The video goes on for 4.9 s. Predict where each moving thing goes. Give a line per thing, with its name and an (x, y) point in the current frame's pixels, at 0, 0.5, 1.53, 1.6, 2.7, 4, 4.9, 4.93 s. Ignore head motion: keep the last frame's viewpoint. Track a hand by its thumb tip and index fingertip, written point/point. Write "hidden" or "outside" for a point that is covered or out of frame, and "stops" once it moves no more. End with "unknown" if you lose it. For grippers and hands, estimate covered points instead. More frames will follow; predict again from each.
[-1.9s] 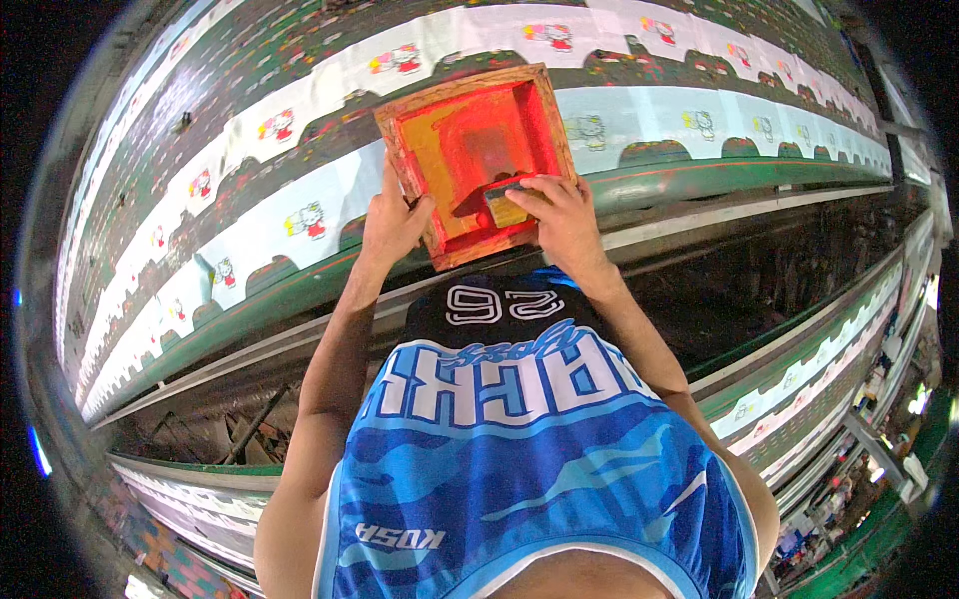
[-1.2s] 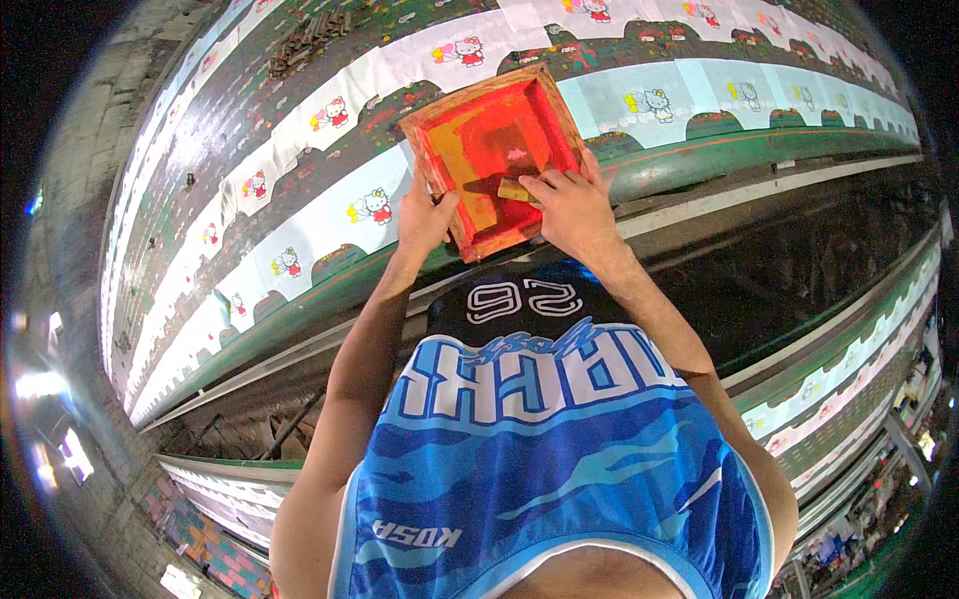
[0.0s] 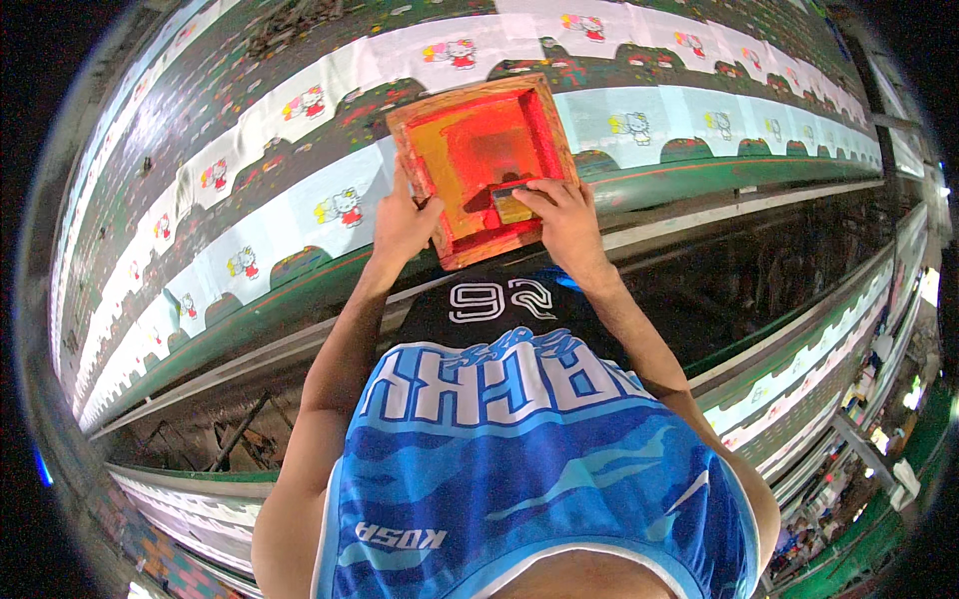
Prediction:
wooden printing screen with red ink: (484, 166) (614, 139) (616, 148) (616, 148) (694, 129) (740, 127) (754, 136) (754, 135)
small yellow squeegee: (514, 202) (636, 171) (639, 176) (640, 178) (715, 163) (750, 156) (769, 158) (769, 157)
left hand: (435, 200)/(392, 152) (570, 158)/(534, 106) (580, 166)/(534, 123) (577, 165)/(532, 121) (674, 146)/(646, 99) (716, 141)/(695, 91) (730, 145)/(713, 107) (730, 145)/(713, 106)
right hand: (546, 214)/(519, 194) (659, 186)/(642, 163) (665, 183)/(644, 164) (665, 187)/(644, 168) (722, 183)/(721, 159) (760, 171)/(755, 152) (772, 167)/(770, 150) (773, 168)/(770, 152)

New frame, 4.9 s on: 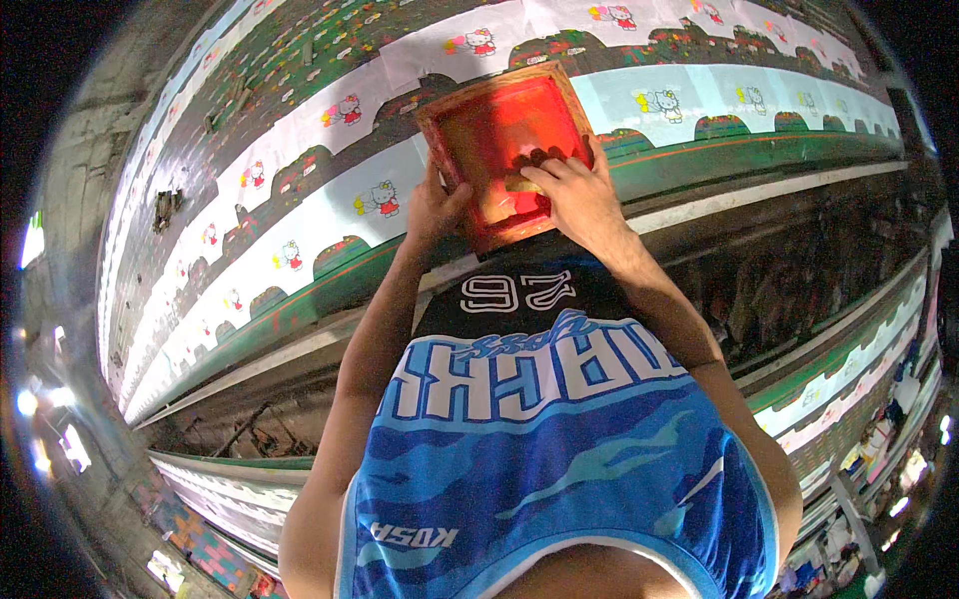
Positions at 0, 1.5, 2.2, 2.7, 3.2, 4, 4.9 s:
wooden printing screen with red ink: (508, 154) (625, 115) (651, 115) stops
small yellow squeegee: (532, 181) (650, 151) (677, 148) (682, 131) (677, 76) (700, 128) (684, 126)
left hand: (468, 186)/(436, 144) (577, 143)/(534, 90) (608, 135)/(574, 88) (617, 133)/(571, 87) (620, 132)/(574, 88) (626, 121)/(585, 93) (619, 126)/(583, 90)
right hand: (552, 194)/(530, 173) (672, 171)/(653, 144) (698, 160)/(679, 137) (703, 142)/(682, 122) (694, 84)/(674, 68) (697, 141)/(700, 124) (704, 125)/(676, 115)

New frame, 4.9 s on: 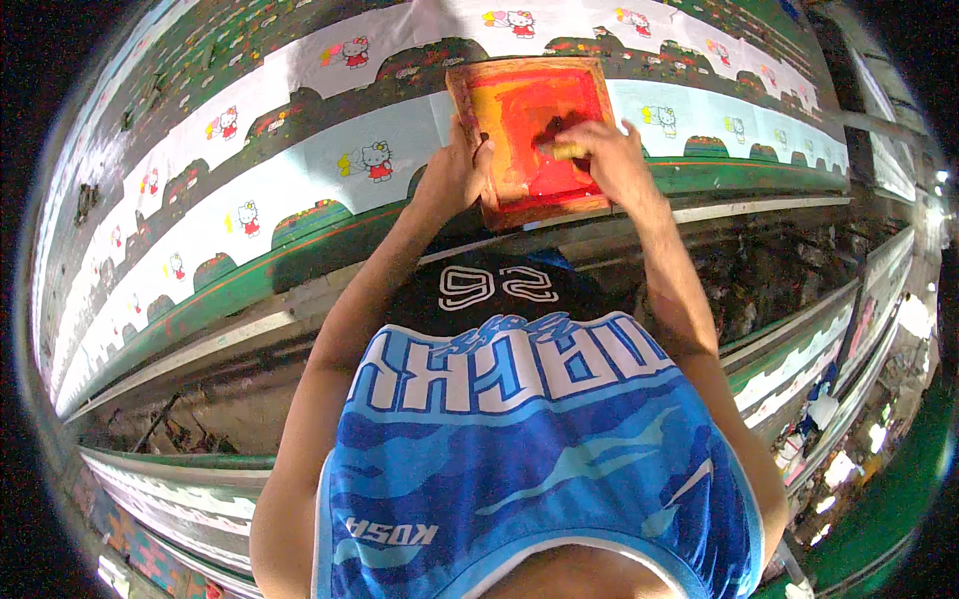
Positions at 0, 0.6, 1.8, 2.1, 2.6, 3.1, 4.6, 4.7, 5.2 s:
wooden printing screen with red ink: (535, 139) (556, 130) (627, 123) (637, 127) (645, 130) (716, 132) (722, 135) (728, 131) (759, 139)
small yellow squeegee: (566, 150) (582, 168) (650, 150) (647, 105) (660, 159) (728, 158) (731, 160) (737, 158) (776, 165)
left hand: (489, 148)/(458, 108) (510, 149)/(463, 96) (602, 137)/(567, 93) (613, 138)/(574, 95) (615, 139)/(573, 95) (694, 141)/(666, 93) (702, 140)/(676, 94) (704, 139)/(683, 93) (747, 147)/(735, 108)
right hand: (591, 150)/(559, 138) (613, 183)/(590, 158) (660, 155)/(648, 140) (659, 116)/(647, 101) (677, 170)/(662, 152) (734, 172)/(731, 154) (741, 173)/(734, 155) (746, 172)/(740, 154) (781, 173)/(778, 160)

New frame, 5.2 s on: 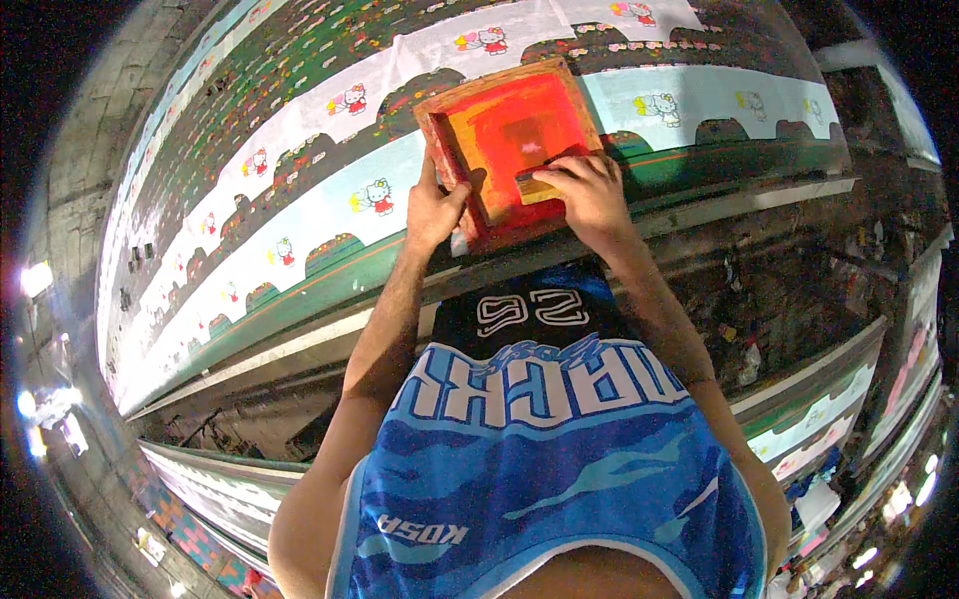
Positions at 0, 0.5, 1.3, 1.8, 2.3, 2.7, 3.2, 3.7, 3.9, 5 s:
wooden printing screen with red ink: (512, 151) (515, 153) (522, 150) (646, 118) (640, 124) (644, 127) (665, 117) (738, 114) (727, 115) (748, 116)
small yellow squeegee: (538, 184) (539, 169) (552, 182) (672, 148) (670, 143) (657, 119) (690, 149) (759, 141) stops
left hand: (464, 185)/(427, 140) (470, 185)/(432, 144) (476, 184)/(432, 139) (596, 142)/(552, 90) (604, 147)/(564, 98) (610, 150)/(563, 109) (626, 142)/(575, 88) (709, 128)/(670, 76) (707, 130)/(669, 81) (723, 129)/(681, 80)
right hand: (565, 193)/(538, 175) (558, 172)/(533, 154) (589, 189)/(555, 169) (696, 160)/(674, 138) (688, 147)/(671, 130) (675, 120)/(655, 106) (711, 157)/(692, 138) (773, 151)/(760, 132) (771, 152)/(759, 135) (783, 154)/(767, 134)

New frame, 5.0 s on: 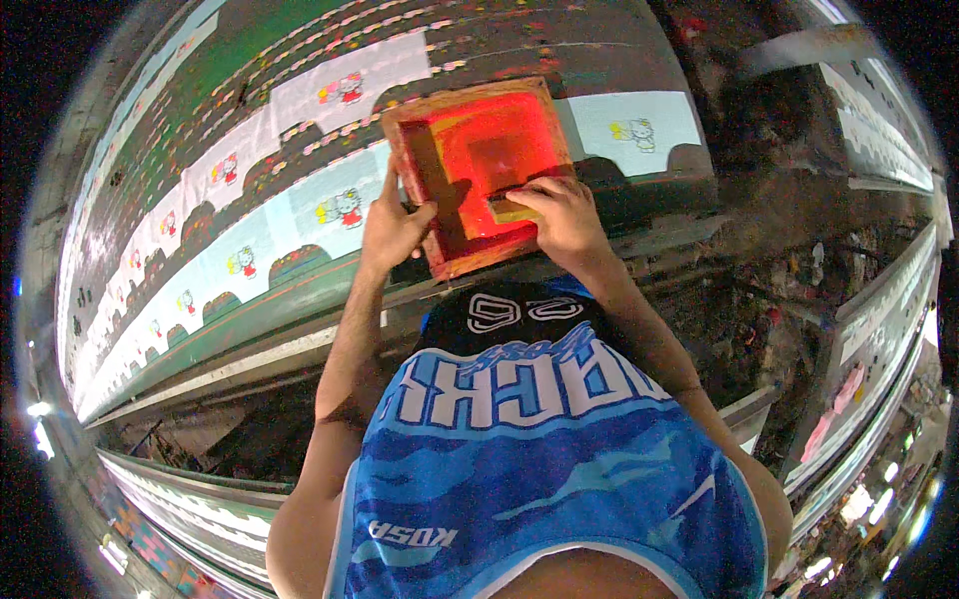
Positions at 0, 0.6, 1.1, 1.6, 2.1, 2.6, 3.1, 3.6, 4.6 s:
wooden printing screen with red ink: (482, 175) (623, 146) (602, 148) (610, 149) (598, 146) (454, 331) (441, 411) (512, 416) (680, 499)
small yellow squeegee: (511, 207) (648, 182) (644, 187) (631, 153) (629, 183) (505, 344) (492, 404) (543, 393) (677, 481)
left hand: (432, 206)/(390, 156) (578, 170)/(537, 116) (560, 168)/(525, 118) (567, 168)/(529, 116) (536, 177)/(496, 120) (446, 397)/(390, 381) (470, 452)/(417, 472) (537, 444)/(486, 476) (713, 482)/(706, 502)
right hand: (545, 213)/(516, 192) (669, 191)/(653, 170) (660, 188)/(644, 170) (652, 159)/(632, 138) (650, 192)/(632, 171) (529, 323)/(501, 330) (504, 375)/(483, 398) (551, 363)/(528, 395) (671, 469)/(673, 489)

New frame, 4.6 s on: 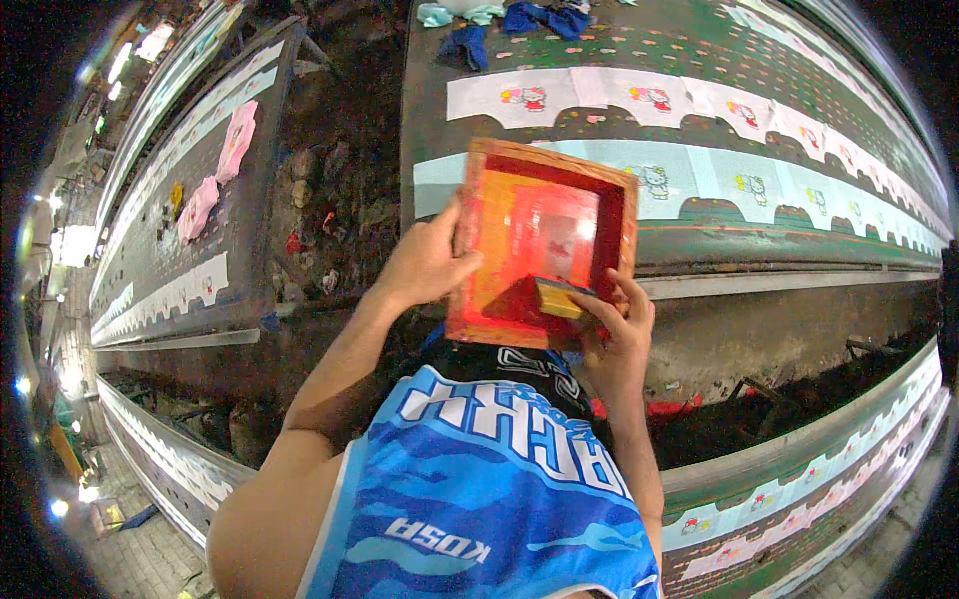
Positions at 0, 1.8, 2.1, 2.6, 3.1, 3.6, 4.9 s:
wooden printing screen with red ink: (542, 244) (500, 215) (498, 208) (498, 208) (545, 185) (638, 189) (659, 183)
small yellow squeegee: (563, 298) (503, 224) (507, 196) (507, 234) (559, 228) (653, 229) (676, 225)
left hand: (477, 257)/(465, 193) (450, 229)/(438, 194) (448, 227)/(437, 196) (451, 224)/(430, 189) (495, 205)/(477, 164) (591, 203)/(575, 160) (615, 195)/(596, 147)
right hand: (576, 326)/(577, 297) (522, 241)/(512, 219) (525, 204)/(509, 190) (531, 238)/(512, 219) (589, 247)/(568, 216) (671, 251)/(660, 222) (695, 248)/(684, 218)

